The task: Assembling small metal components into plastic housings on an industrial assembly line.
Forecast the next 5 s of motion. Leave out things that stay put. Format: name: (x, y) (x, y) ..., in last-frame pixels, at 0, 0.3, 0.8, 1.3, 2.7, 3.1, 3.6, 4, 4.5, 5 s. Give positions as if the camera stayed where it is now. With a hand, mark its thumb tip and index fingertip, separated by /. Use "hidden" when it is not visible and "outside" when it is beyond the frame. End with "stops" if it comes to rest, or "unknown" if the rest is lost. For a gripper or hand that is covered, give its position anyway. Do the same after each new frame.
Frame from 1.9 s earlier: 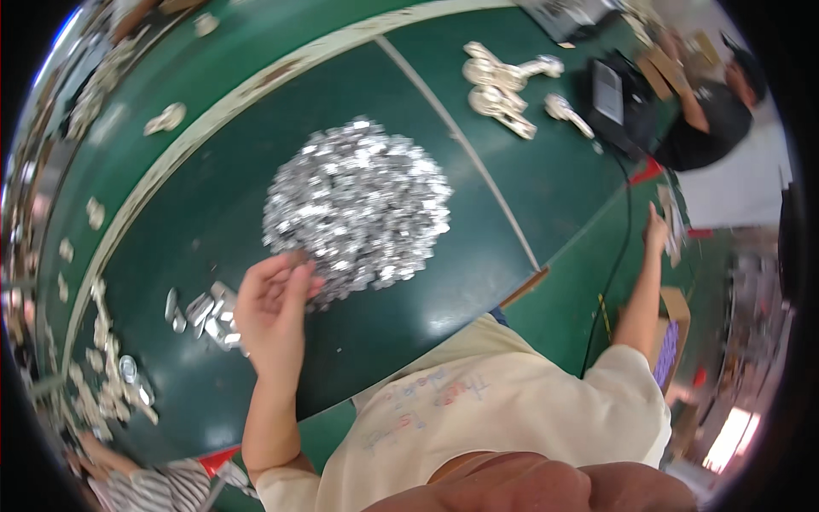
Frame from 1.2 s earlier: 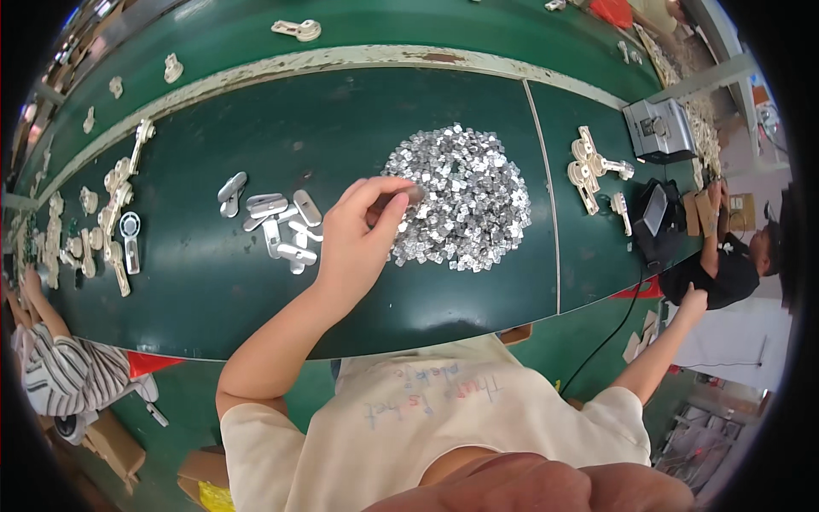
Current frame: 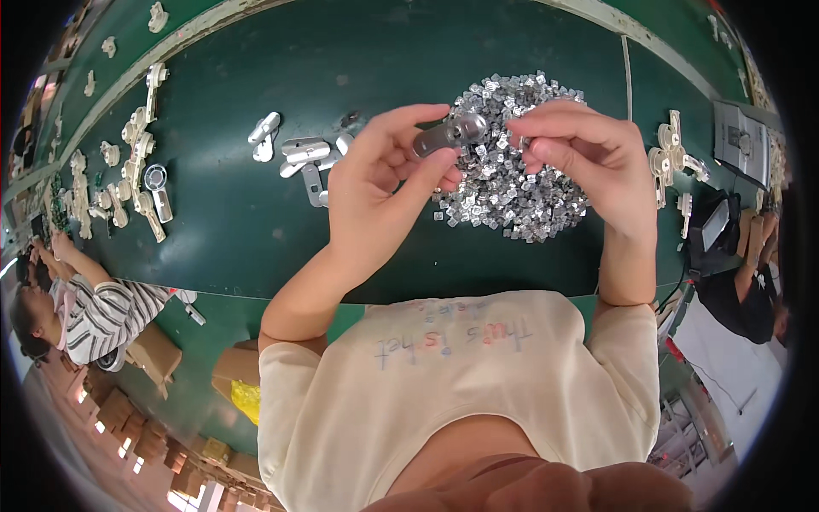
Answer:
silver oval cover plate: (450, 134) (459, 147) (460, 147) (442, 138) (433, 107) (483, 137) (480, 142) hidden hidden hidden
cream plastic fan housing: hidden hidden hidden hidden outside (474, 140) (466, 144) (487, 162) (432, 35) outside
small square silver button: (525, 142) (489, 137) (467, 144) (449, 135) (439, 106) hidden hidden hidden hidden hidden
left hand: (447, 159)/(446, 115) (457, 171)/(456, 129) (455, 164)/(458, 126) (447, 156)/(444, 118) (432, 127)/(424, 93) (458, 164)/(456, 117) (460, 168)/(460, 125) (455, 154)/(448, 132) (420, 101)/(365, 59) (423, 121)/(378, 72)
right hand: (536, 146)/(518, 119) (512, 161)/(503, 139) (483, 146)/(477, 111) (456, 139)/(453, 107) outside (516, 155)/(508, 117) (510, 158)/(506, 123) (493, 169)/(501, 141) (437, 44)/(456, 24) outside

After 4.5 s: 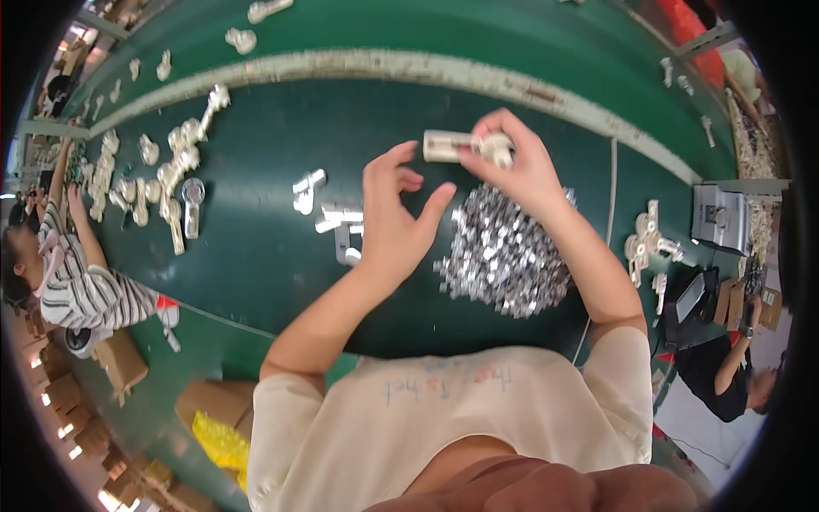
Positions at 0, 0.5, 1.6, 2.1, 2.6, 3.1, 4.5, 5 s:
cream plastic fan housing: (468, 148) outside outside outside hidden hidden hidden hidden
cream fan housing with silver ring: hidden outside outside (630, 163) (681, 264) (671, 259) stops
small square silver button: hidden hidden hidden hidden hidden hidden (527, 272) (510, 284)
left hand: (445, 195)/(410, 153) (443, 211)/(417, 165) (456, 242)/(446, 197) (438, 232)/(440, 204) (373, 222)/(380, 210) (376, 258)/(384, 248) (488, 274)/(497, 255) (488, 284)/(502, 261)
right hand: (465, 150)/(482, 134) outside outside (661, 175)/(655, 171) (672, 261)/(682, 249) (538, 256)/(539, 249) (530, 280)/(525, 261) (524, 307)/(522, 292)

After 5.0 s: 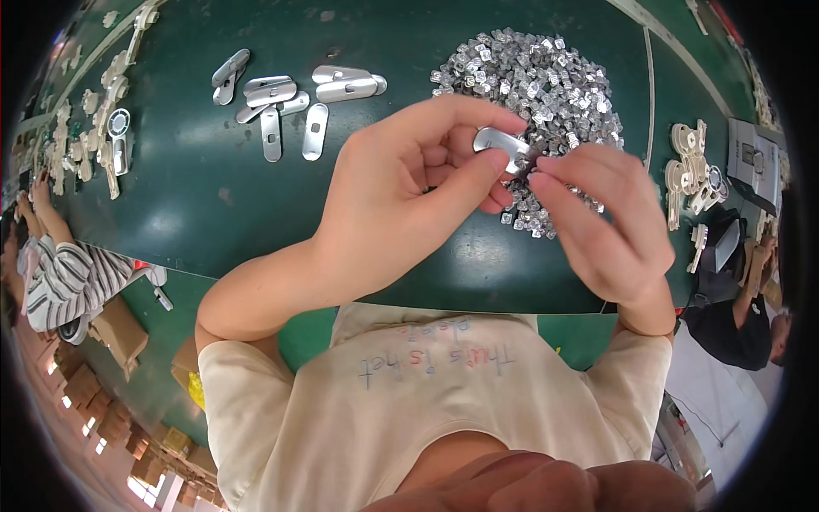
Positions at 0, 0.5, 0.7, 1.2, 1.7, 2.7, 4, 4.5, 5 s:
silver oval cover plate: (504, 150) (503, 153) (477, 104) (444, 79) (486, 75) (472, 109) hidden hidden hidden
cream plastic fan housing: hidden hidden hidden outside outside (541, 98) (473, 85) outside hidden
small square silver button: (531, 164) (527, 153) (484, 105) hidden hidden hidden hidden hidden hidden
left hand: (494, 160)/(515, 124) (498, 175)/(509, 128) (472, 126)/(471, 85) (445, 98)/(439, 68) (485, 96)/(473, 61) (487, 139)/(486, 82) (452, 85)/(429, 71) (350, 101)/(350, 77) (368, 61)/(372, 52)
right hand: (555, 207)/(555, 176) (545, 193)/(557, 173) (562, 37)/outside outside outside (556, 141)/(561, 82) (487, 103)/(510, 70) outside (554, 103)/(555, 94)

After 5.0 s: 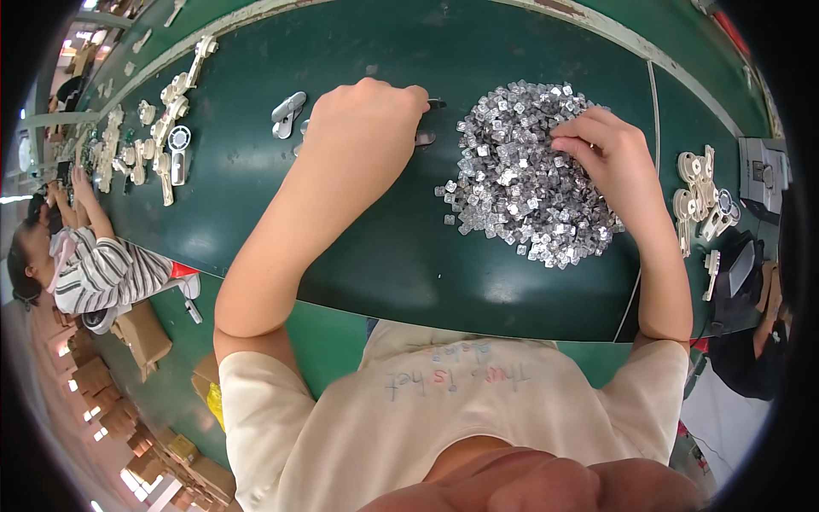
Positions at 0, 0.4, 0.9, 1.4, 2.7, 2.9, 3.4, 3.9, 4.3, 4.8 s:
silver oval cover plate: (433, 104) (518, 141) (504, 147) (524, 173) (485, 120) (491, 123) (530, 160) (530, 167) hidden hidden
cream plastic fan housing: hidden hidden hidden hidden (603, 12) (617, 80) (543, 164) (541, 168) (543, 171) hidden
small square silver button: hidden (554, 137) (546, 163) (532, 173) (491, 119) (496, 123) hidden hidden hidden hidden
left hand: (407, 113)/(410, 105) (481, 151)/(506, 121) (500, 173)/(502, 125) (513, 193)/(522, 153) (481, 136)/(482, 103) (484, 140)/(485, 104) (501, 177)/(508, 132) (506, 182)/(514, 145) (501, 165)/(497, 145) (424, 58)/(404, 39)
right hand: (564, 147)/(565, 139) (566, 143)/(554, 118) (557, 174)/(553, 148) (541, 184)/(555, 160) outside/(584, 1) (637, 73)/(586, 63) (560, 191)/(569, 141) (555, 199)/(564, 152) (530, 191)/(547, 166) outside

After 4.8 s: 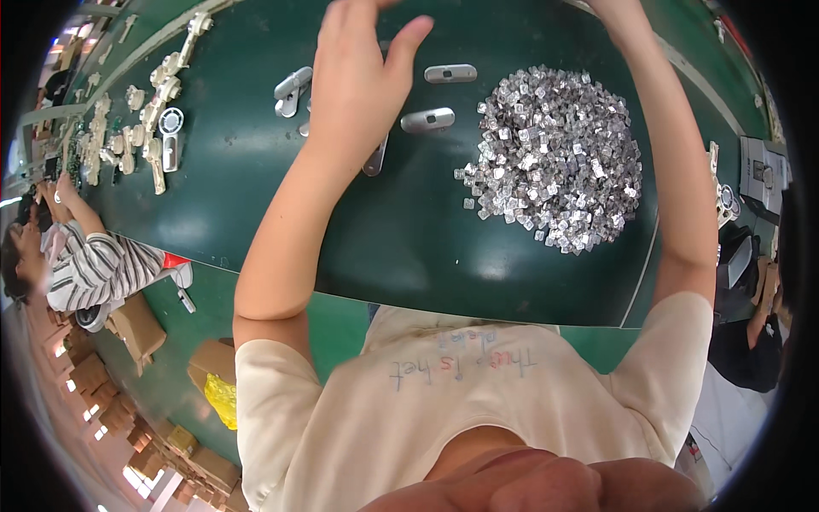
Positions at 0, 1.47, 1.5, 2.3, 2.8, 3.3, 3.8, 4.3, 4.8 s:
silver oval cover plate: (450, 74) (518, 123) (522, 124) (548, 152) (508, 130) (523, 132) (521, 142) (561, 159) hidden
cream plastic fan housing: hidden hidden hidden hidden hidden (722, 147) (590, 155) (572, 165) (566, 165)
small square silver button: hidden (579, 141) (579, 143) (556, 153) (516, 132) (533, 132) hidden hidden hidden
left hand: (445, 37)/(423, 16) (506, 116)/(510, 101) (509, 120)/(511, 103) (537, 164)/(547, 130) (506, 146)/(504, 108) (521, 151)/(519, 113) (533, 169)/(537, 121) (533, 183)/(543, 131) (529, 156)/(528, 130)
right hand: outside (590, 139)/(574, 123) (590, 141)/(574, 123) (565, 170)/(566, 139) (659, 144)/(674, 102) (743, 120)/(719, 95) (600, 185)/(612, 130) (589, 194)/(590, 148) (560, 187)/(574, 155)

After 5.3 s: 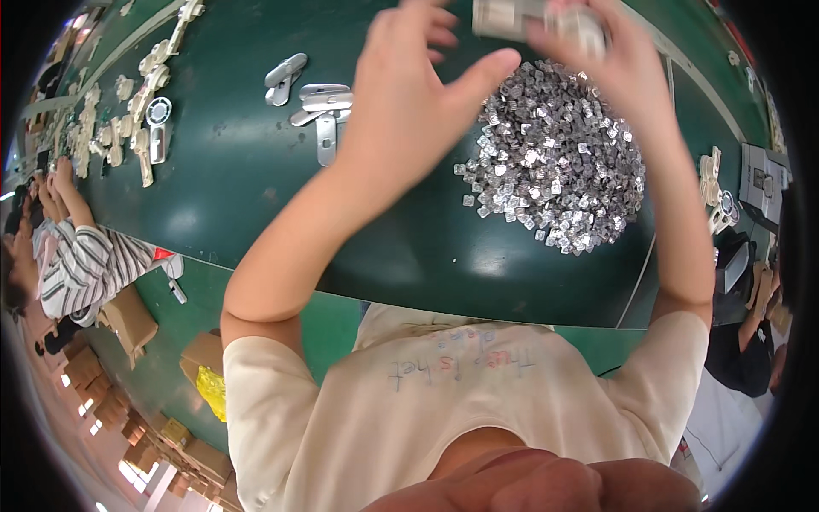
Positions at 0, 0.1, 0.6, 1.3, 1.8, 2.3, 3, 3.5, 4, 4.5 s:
silver oval cover plate: (440, 109) (440, 109) (491, 80) (558, 118) (565, 147) (563, 145) (502, 78) (533, 100) (550, 116) (588, 155)
cream plastic fan housing: hidden hidden hidden hidden hidden hidden outside (661, 31) (647, 47) (588, 161)
small square silver button: hidden hidden hidden (596, 145) (570, 149) (568, 149) (506, 85) (535, 107) (551, 119) hidden
left hand: (500, 61)/(461, 15) (471, 61)/(441, 13) (484, 98)/(481, 91) (537, 131)/(545, 98) (550, 158)/(559, 137) (550, 164)/(556, 121) (492, 100)/(485, 70) (517, 125)/(518, 89) (535, 140)/(534, 99) (547, 171)/(558, 125)
right hand: (542, 21)/(556, 10) outside (557, 143)/(561, 127) (606, 154)/(598, 118) (580, 173)/(585, 139) (581, 162)/(581, 133) outside outside (640, 65)/(655, 55) (597, 188)/(613, 142)

